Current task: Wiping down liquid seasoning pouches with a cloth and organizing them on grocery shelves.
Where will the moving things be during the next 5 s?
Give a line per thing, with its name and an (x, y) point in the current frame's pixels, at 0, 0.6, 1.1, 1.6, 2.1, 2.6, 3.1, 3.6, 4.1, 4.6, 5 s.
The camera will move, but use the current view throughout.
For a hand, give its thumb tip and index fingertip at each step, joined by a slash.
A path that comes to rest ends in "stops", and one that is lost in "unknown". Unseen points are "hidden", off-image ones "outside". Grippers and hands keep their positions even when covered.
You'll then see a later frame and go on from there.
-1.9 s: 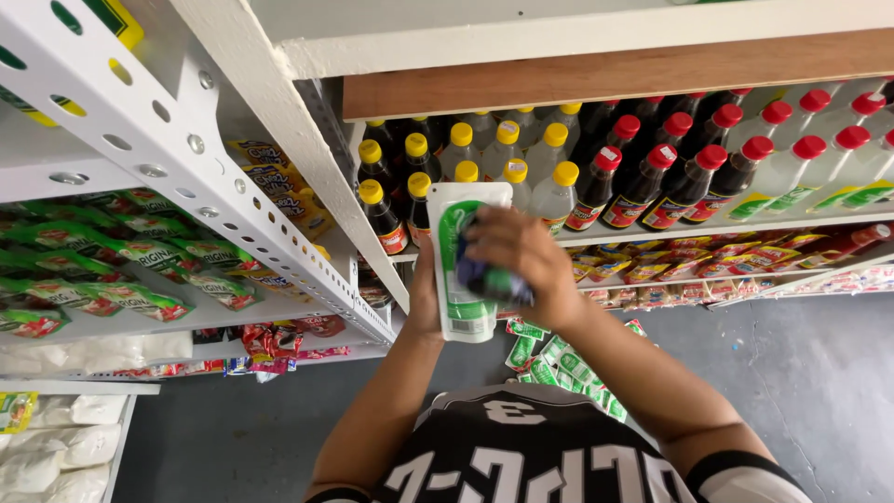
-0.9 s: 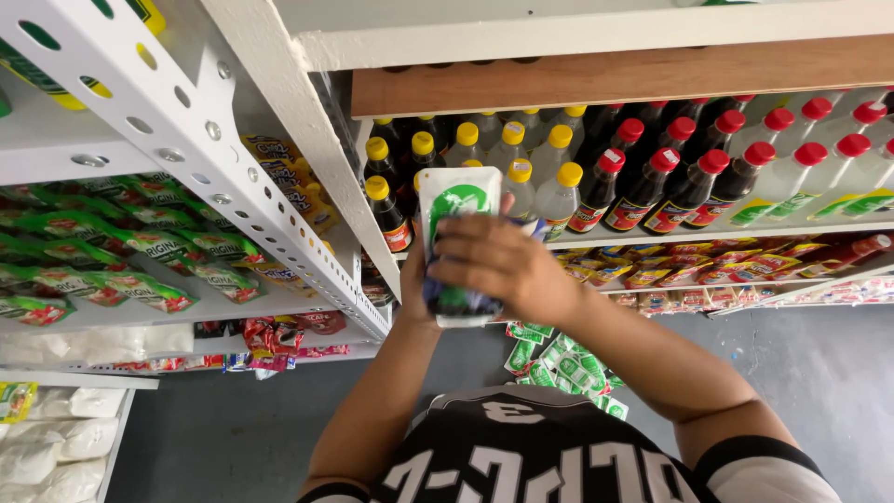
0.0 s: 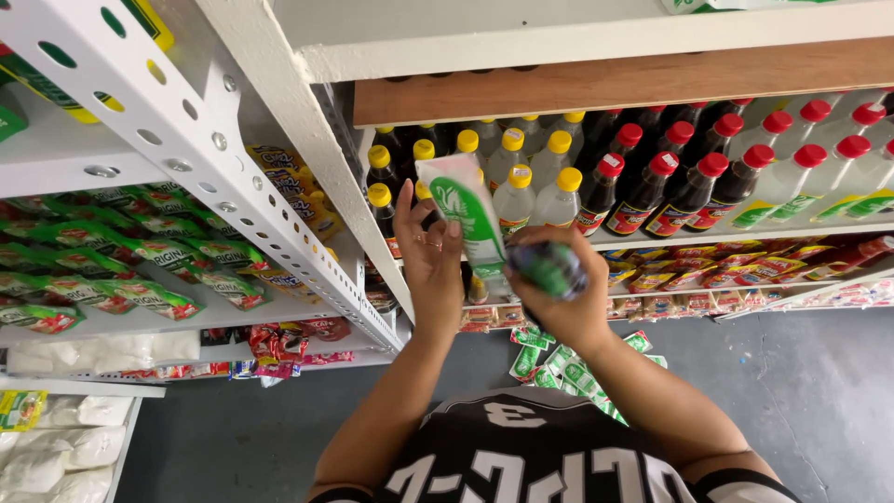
dark blue and green patterned cloth: (546, 268) (493, 286) (491, 275) (490, 267) (519, 325) (568, 309) (805, 277) outside outside outside outside
green and white Silver Swan vinegar pouch: (467, 224) (483, 237) (488, 253) (456, 235) (417, 223) (459, 215) (835, 133) outside outside outside outside
left hand: (456, 226)/(404, 188) (433, 215)/(503, 222) (441, 224)/(485, 220) (455, 231)/(475, 211) (432, 221)/(406, 162) (469, 223)/(480, 175) (867, 185)/(870, 73) outside outside outside outside
right hand: (499, 275)/(520, 239) (481, 288)/(465, 269) (487, 270)/(465, 251) (486, 275)/(470, 236) (487, 325)/(499, 292) (548, 301)/(559, 272) (728, 282)/(784, 233) outside outside outside outside

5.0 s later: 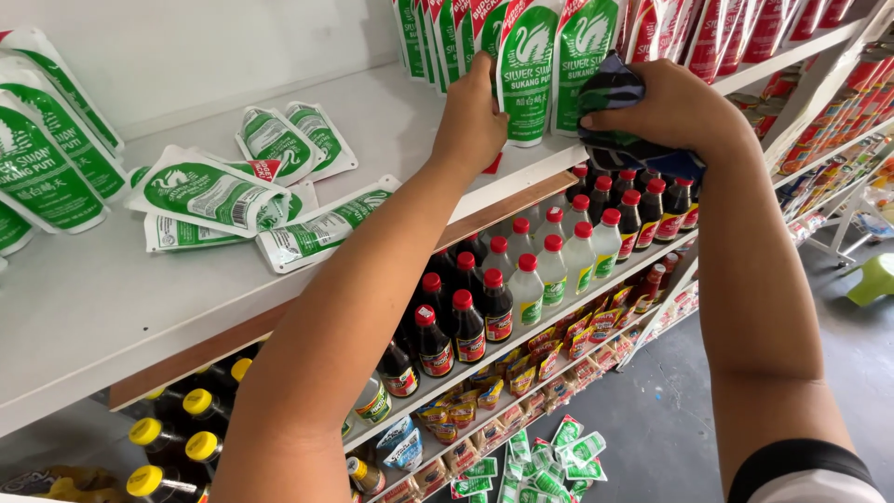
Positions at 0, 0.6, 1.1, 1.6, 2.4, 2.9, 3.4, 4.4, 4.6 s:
dark blue and green patterned cloth: (622, 115) (633, 125) (626, 238) (550, 383) outside outside outside outside outside
green and white Silver Swan vinegar pouch: (527, 67) (530, 67) (510, 84) (510, 84) (510, 84) (510, 84) (510, 84) hidden hidden
green and white Silver Swan vinegar pouch: (208, 193) (208, 193) (216, 198) (166, 152) outside outside outside (216, 455) (247, 493)
left hand: (499, 114)/(501, 73) (503, 114)/(499, 75) (203, 154)/(158, 156) (103, 88)/(87, 62) outside outside outside outside/(262, 483) outside/(239, 435)
right hand: (599, 126)/(615, 103) (607, 131)/(614, 104) (596, 248)/(597, 198) (540, 372)/(538, 342) (209, 476)/outside (246, 459)/(168, 476) (261, 455)/(236, 424) outside outside/(149, 498)

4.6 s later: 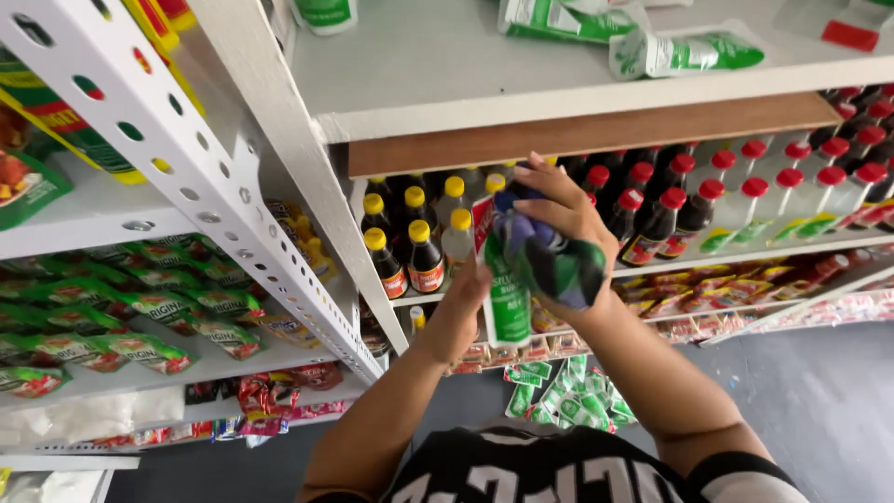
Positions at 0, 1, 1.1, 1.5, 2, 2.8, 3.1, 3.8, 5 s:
dark blue and green patterned cloth: (548, 251) (502, 290) (544, 253) (518, 268) (480, 338) (514, 268) (488, 341) (531, 254) (573, 279)
green and white Silver Swan vinegar pouch: (503, 272) (470, 258) (483, 272) (483, 269) (474, 244) (488, 261) (468, 229) (485, 249) (487, 254)
left hand: (484, 269)/(505, 225) (455, 249)/(487, 200) (489, 269)/(499, 224) (475, 263)/(492, 227) (434, 212)/(452, 161) (439, 227)/(471, 182) (423, 210)/(425, 153) (455, 227)/(463, 174) (468, 224)/(438, 187)
right hand: (518, 259)/(501, 223) (481, 280)/(481, 249) (504, 250)/(509, 216) (490, 268)/(491, 237) (477, 326)/(452, 309) (481, 268)/(478, 240) (480, 332)/(455, 323) (493, 247)/(492, 211) (507, 296)/(528, 265)

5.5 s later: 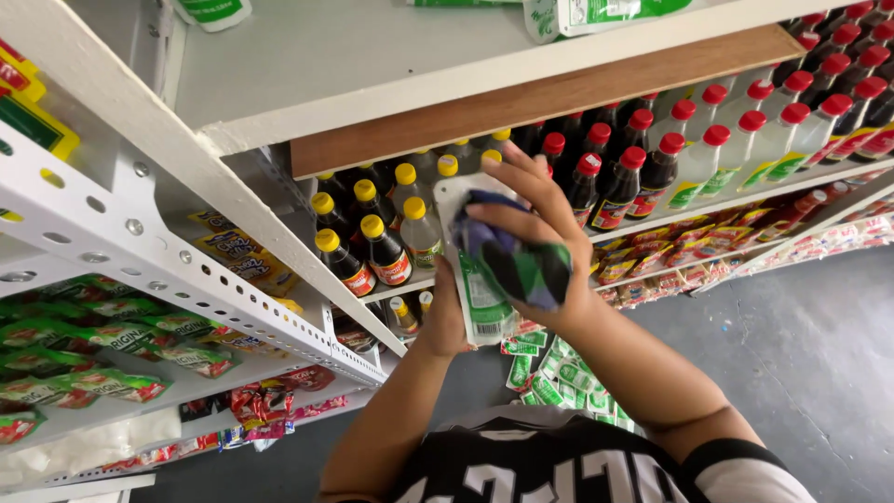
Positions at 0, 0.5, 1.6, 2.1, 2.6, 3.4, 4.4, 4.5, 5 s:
dark blue and green patterned cloth: (517, 258) (481, 242) (446, 332) (470, 325) (498, 331) (541, 275) (485, 323) (482, 359) (499, 358)
green and white Silver Swan vinegar pouch: (478, 261) (471, 270) (449, 229) (434, 231) (456, 240) (520, 288) (488, 245) (477, 253) (462, 245)
left hand: (433, 256)/(484, 248) (416, 237)/(455, 220) (396, 205)/(454, 178) (409, 212)/(481, 184) (439, 256)/(474, 218) (485, 268)/(520, 260) (438, 235)/(483, 214) (431, 232)/(476, 212) (436, 241)/(480, 221)
right hand: (474, 257)/(458, 221) (445, 255)/(435, 196) (435, 312)/(410, 304) (448, 305)/(435, 287) (467, 310)/(460, 287) (514, 268)/(505, 242) (478, 306)/(451, 289) (472, 338)/(443, 326) (502, 351)/(467, 328)

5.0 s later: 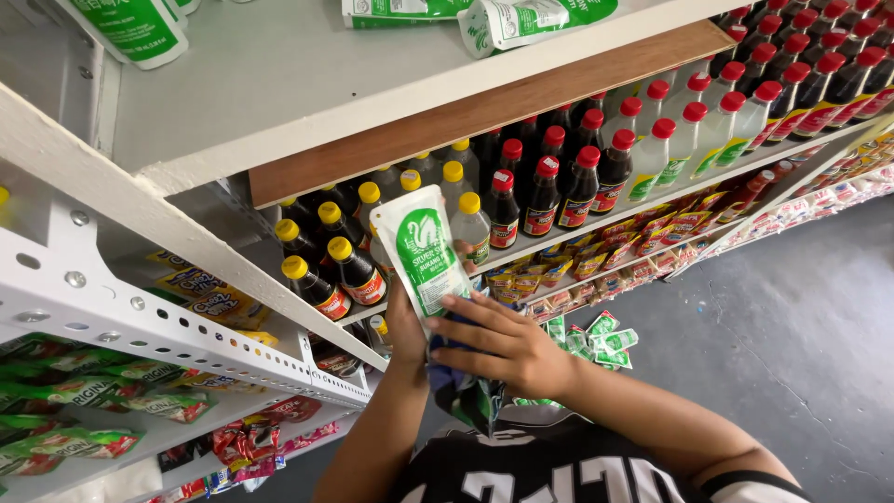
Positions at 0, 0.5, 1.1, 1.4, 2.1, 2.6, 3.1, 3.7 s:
dark blue and green patterned cloth: (468, 377) (559, 312) (512, 277) (489, 330) (474, 298) (495, 298) (519, 309) (571, 324)
green and white Silver Swan vinegar pouch: (426, 261) (467, 240) (479, 267) (480, 251) (475, 242) (471, 240) (463, 234) (523, 224)
left hand: (399, 259)/(442, 235) (467, 271)/(445, 212) (443, 257)/(485, 249) (424, 253)/(486, 258) (426, 250)/(487, 229) (433, 250)/(494, 228) (434, 238)/(478, 199) (489, 217)/(534, 203)
right hand: (469, 370)/(433, 349) (520, 302)/(538, 270) (492, 279)/(468, 260) (473, 319)/(450, 317) (467, 300)/(444, 274) (475, 298)/(461, 271) (487, 292)/(491, 273) (548, 322)/(534, 289)

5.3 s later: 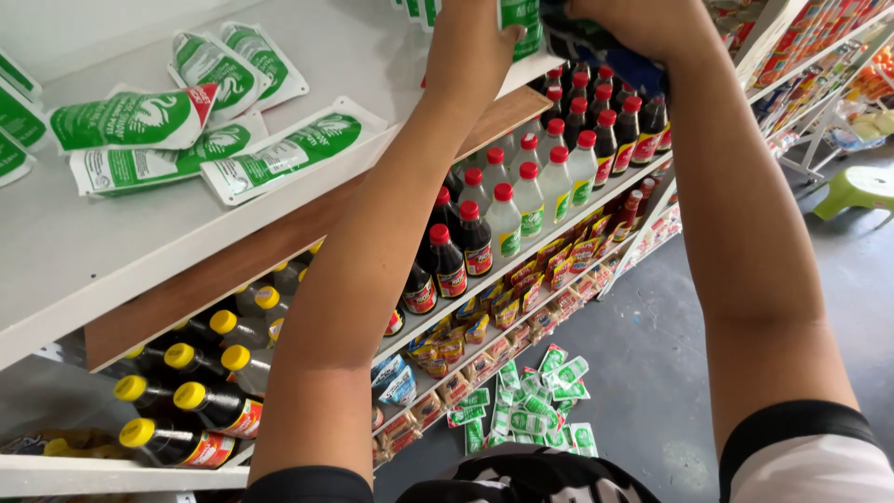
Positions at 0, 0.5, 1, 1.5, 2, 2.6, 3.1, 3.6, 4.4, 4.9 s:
dark blue and green patterned cloth: (608, 42) (581, 53) (580, 79) (587, 99) (488, 304) (361, 417) outside outside outside outside
green and white Silver Swan vinegar pouch: (518, 25) (517, 2) outside outside outside hidden hidden hidden hidden hidden
green and white Silver Swan vinegar pouch: (291, 152) (291, 152) (291, 152) (311, 151) (101, 166) outside outside (174, 475) (223, 469) (204, 437)
left hand: (515, 31)/outside (502, 33)/outside (413, 82)/(382, 28) (294, 179)/(279, 169) (121, 244)/(44, 186) outside/(238, 448) outside/(179, 464) (126, 496)/(194, 414) (183, 490)/(212, 425) outside/(233, 464)
right hand: (577, 9)/(604, 0) (568, 61)/(570, 25) (571, 83)/(569, 28) (571, 102)/(593, 31) (487, 292)/(464, 247) (352, 442)/(339, 403) outside outside outside outside

